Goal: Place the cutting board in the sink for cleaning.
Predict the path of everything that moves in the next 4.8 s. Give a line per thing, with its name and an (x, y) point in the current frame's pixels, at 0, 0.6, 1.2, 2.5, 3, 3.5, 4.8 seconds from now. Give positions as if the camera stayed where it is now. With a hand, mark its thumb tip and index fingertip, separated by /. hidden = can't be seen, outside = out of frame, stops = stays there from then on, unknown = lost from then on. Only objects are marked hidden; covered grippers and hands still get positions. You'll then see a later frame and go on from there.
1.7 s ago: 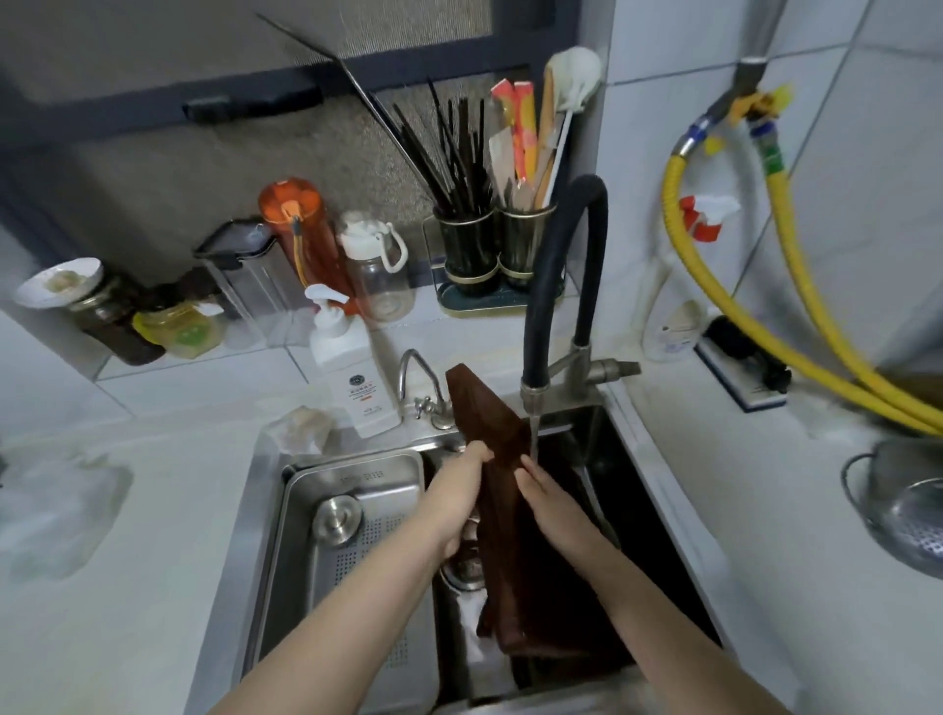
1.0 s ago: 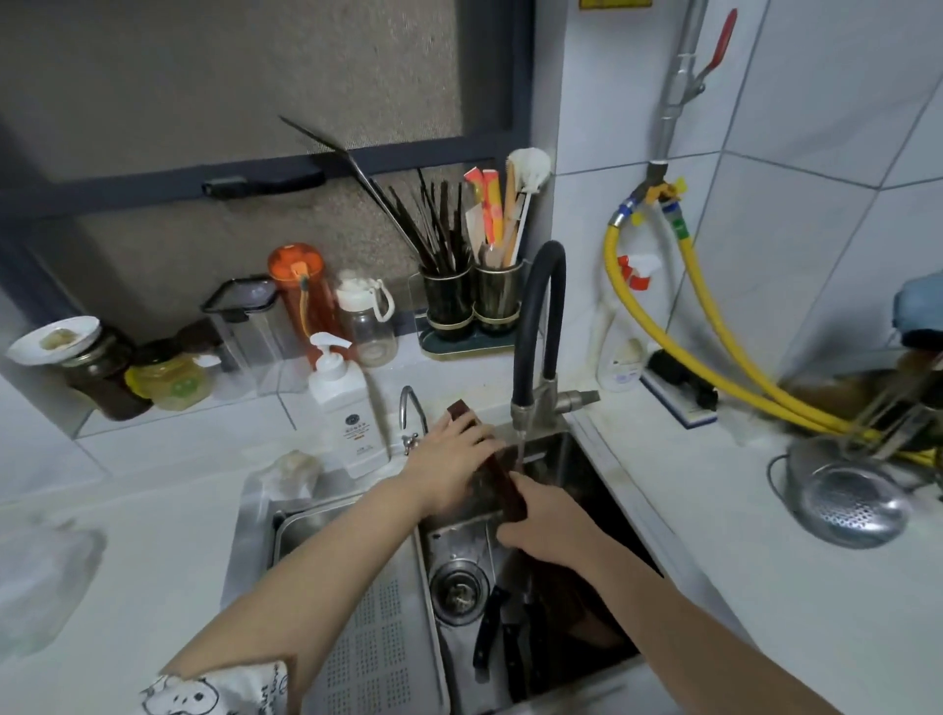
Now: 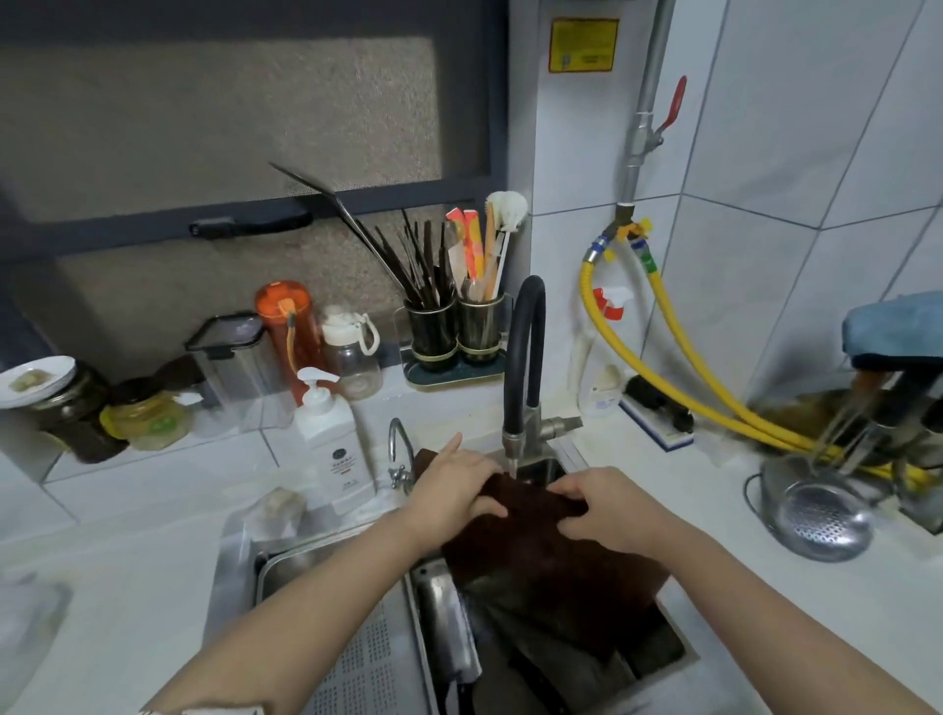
dark brown wooden cutting board: (538, 557) (536, 549) (536, 561) (563, 557) (470, 642) (375, 661) (510, 543)
left hand: (512, 504)/(505, 471) (521, 490)/(481, 479) (541, 513)/(508, 498) (592, 505)/(564, 494) (481, 595)/(439, 628) (357, 647)/(337, 652) (513, 520)/(506, 515)
right hand: (560, 524)/(534, 503) (549, 472)/(522, 427) (539, 460)/(516, 418) (549, 431)/(589, 384) (444, 431)/(513, 359) (322, 487)/(404, 392) (501, 470)/(494, 456)

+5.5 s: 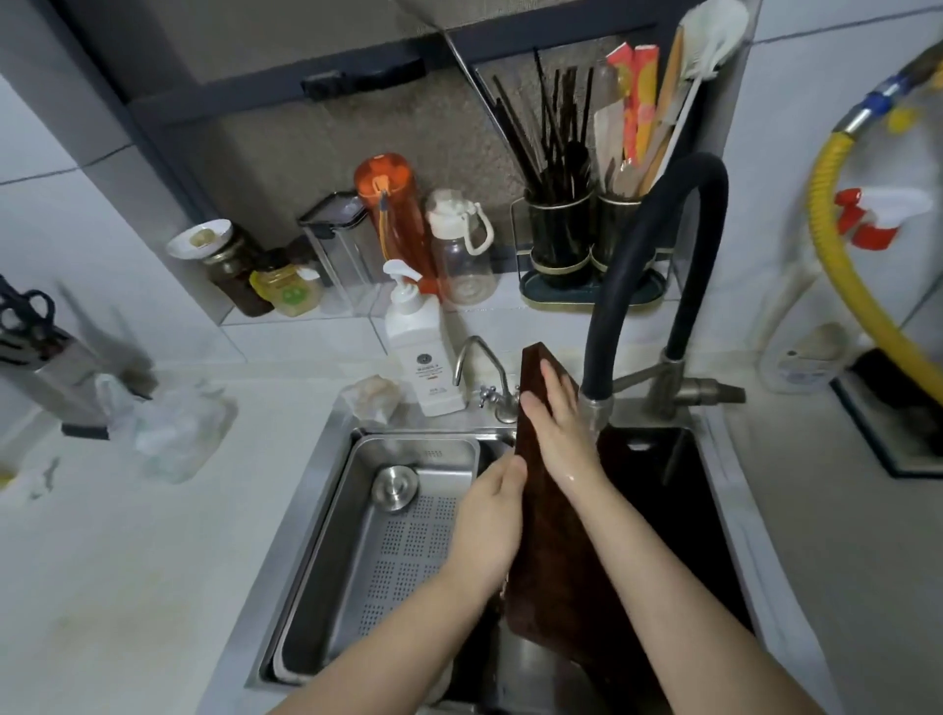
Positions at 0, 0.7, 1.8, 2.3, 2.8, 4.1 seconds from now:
dark brown wooden cutting board: (567, 545) (571, 531) (548, 533) (537, 530) (535, 523) (519, 537)
left hand: (519, 457)/(541, 451) (546, 471)/(552, 442) (508, 473)/(516, 463) (497, 478)/(509, 467) (503, 474)/(508, 463) (510, 517)/(505, 508)
right hand: (525, 390)/(541, 356) (620, 472)/(626, 471) (607, 479)/(618, 481) (579, 503)/(593, 488) (551, 500)/(577, 487) (545, 475)/(560, 453)

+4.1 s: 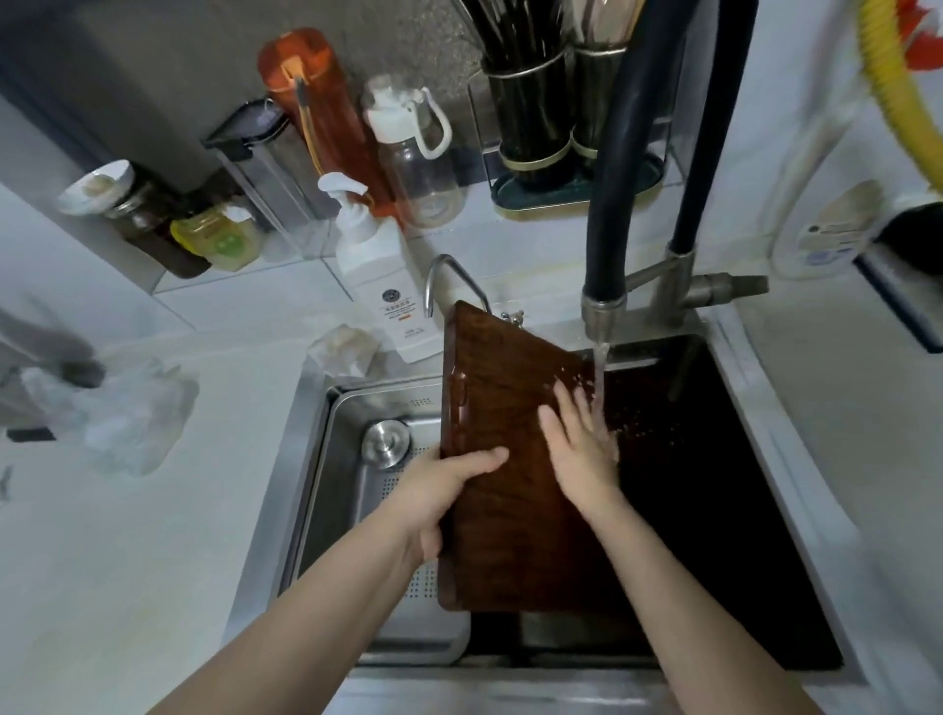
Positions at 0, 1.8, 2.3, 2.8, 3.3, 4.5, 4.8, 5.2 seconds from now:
dark brown wooden cutting board: (528, 479) (447, 505) (315, 522) (223, 493) (246, 520) (294, 520) (302, 519) (307, 512)
left hand: (514, 460)/(507, 450) (331, 568)/(256, 573) outside/(55, 567) outside (31, 513)/(41, 490) (126, 514)/(128, 492) (148, 536)/(147, 491) (152, 532)/(141, 491)
right hand: (548, 407)/(561, 380) (611, 455)/(617, 463) (501, 455)/(524, 463) (417, 468)/(451, 462) (398, 488)/(419, 489) (411, 504)/(459, 482) (424, 497)/(463, 488) (420, 508)/(461, 488)

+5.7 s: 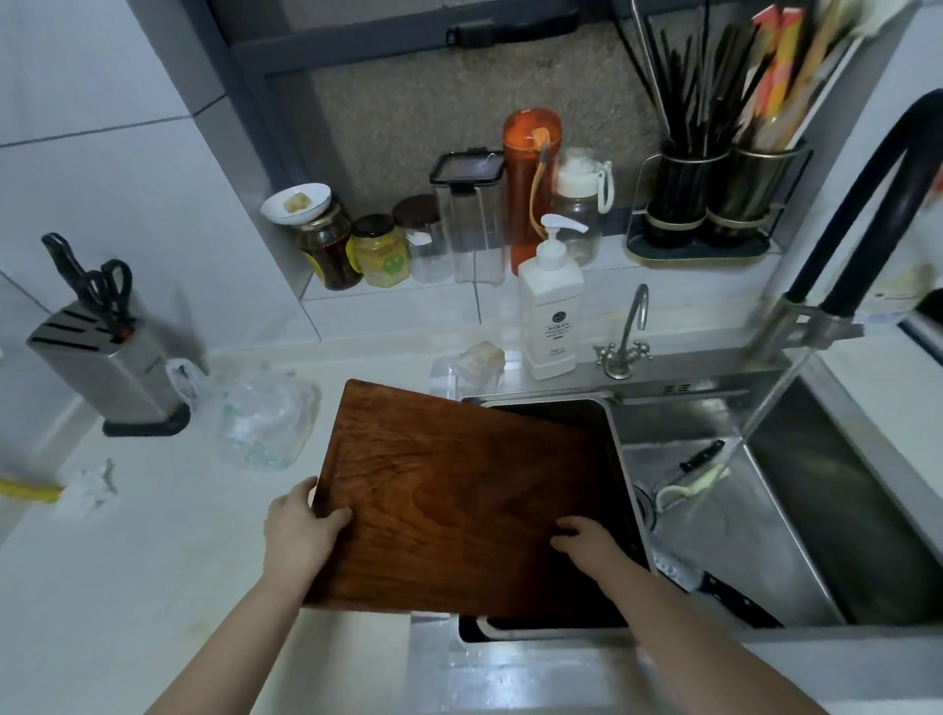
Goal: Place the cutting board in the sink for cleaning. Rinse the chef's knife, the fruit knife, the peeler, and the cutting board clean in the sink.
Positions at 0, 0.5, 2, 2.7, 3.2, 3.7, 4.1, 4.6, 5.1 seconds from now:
large black-handled chef's knife: (701, 581) (701, 581) (766, 491) (785, 475) (745, 440) (751, 486) (727, 480) (729, 467) (758, 436)
left hand: (349, 511)/(315, 481) (561, 527)/(549, 482) (721, 498)/(694, 487) (698, 402)/(712, 418) (743, 463)/(728, 461) (755, 479)/(763, 476) (732, 476)/(738, 481) (737, 471)/(729, 472) (758, 432)/(770, 434)
right hand: (552, 543)/(557, 523) (700, 536)/(690, 531) (786, 506)/(785, 507) (800, 485)/(810, 508) (766, 478)/(762, 462) (729, 438)/(710, 415) (704, 415)/(711, 388) (746, 457)/(738, 457) (786, 523)/(773, 528)

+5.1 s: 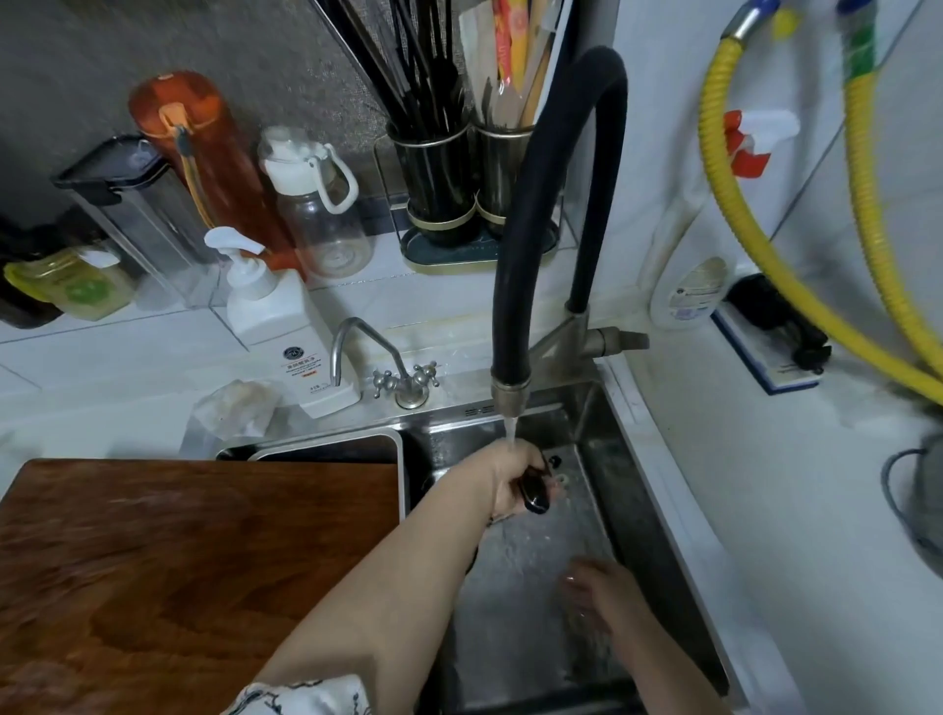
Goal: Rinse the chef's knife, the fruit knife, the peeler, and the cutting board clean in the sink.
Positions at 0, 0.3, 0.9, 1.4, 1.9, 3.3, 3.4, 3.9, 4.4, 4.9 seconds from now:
large black-handled chef's knife: (530, 481) (507, 517) (403, 539) (350, 586) (377, 573) (388, 568) stops
pale green peeler: (545, 490) (545, 490) (545, 490) (545, 490) (545, 490) (559, 537) (552, 535) (522, 519) (541, 506) (523, 497)
left hand: (537, 472)/(544, 477) (513, 475)/(524, 496) (397, 556)/(395, 538) (344, 587)/(335, 587) (383, 579)/(361, 564) (522, 495)/(521, 476) (510, 485)/(513, 476) (481, 455)/(497, 457) (508, 474)/(510, 446) (484, 460)/(501, 457)
right hand: (569, 573)/(563, 574) (522, 503)/(509, 505) (509, 591)/(506, 598) (497, 560)/(496, 545) (517, 514)/(517, 498) (526, 531)/(538, 529) (521, 530)/(531, 528) (504, 507)/(493, 522) (527, 489)/(514, 502) (510, 465)/(496, 501)

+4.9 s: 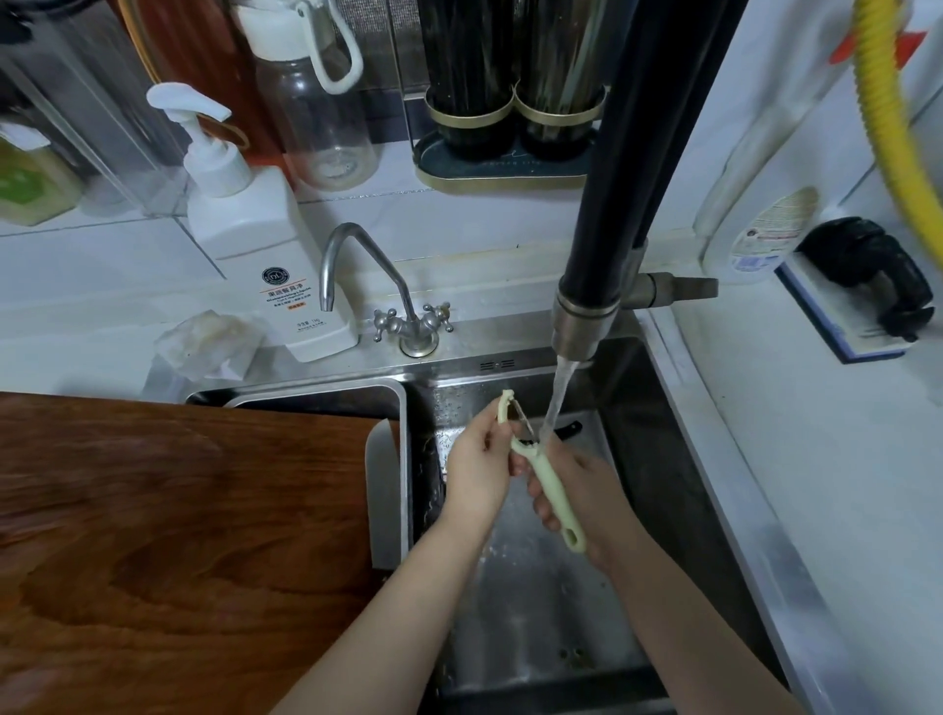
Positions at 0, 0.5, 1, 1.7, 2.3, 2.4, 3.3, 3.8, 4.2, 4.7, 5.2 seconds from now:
pale green peeler: (541, 466) (513, 468) (470, 497) (367, 524) (363, 536) stops
small black-handled fruit knife: (561, 432) (561, 432) (561, 432) (518, 490) (530, 501) (532, 504) (554, 512) (521, 461) (490, 483) (343, 503) (341, 510)
left hand: (505, 421)/(525, 420) (513, 467)/(524, 454) (470, 508)/(466, 483) (376, 528)/(352, 507) (477, 487)/(442, 450) (511, 478)/(480, 460) (519, 435)/(519, 428) (523, 474)/(525, 467) (500, 516)/(493, 501) (353, 524)/(332, 494) (360, 539)/(325, 498)
right hand: (538, 429)/(519, 470) (516, 453)/(504, 466) (531, 513)/(527, 521) (543, 523)/(538, 512) (526, 494)/(507, 495) (530, 500)/(510, 494) (557, 513)/(541, 500) (521, 468)/(508, 459) (506, 480)/(501, 475) (462, 542)/(464, 538) (437, 525)/(448, 516)

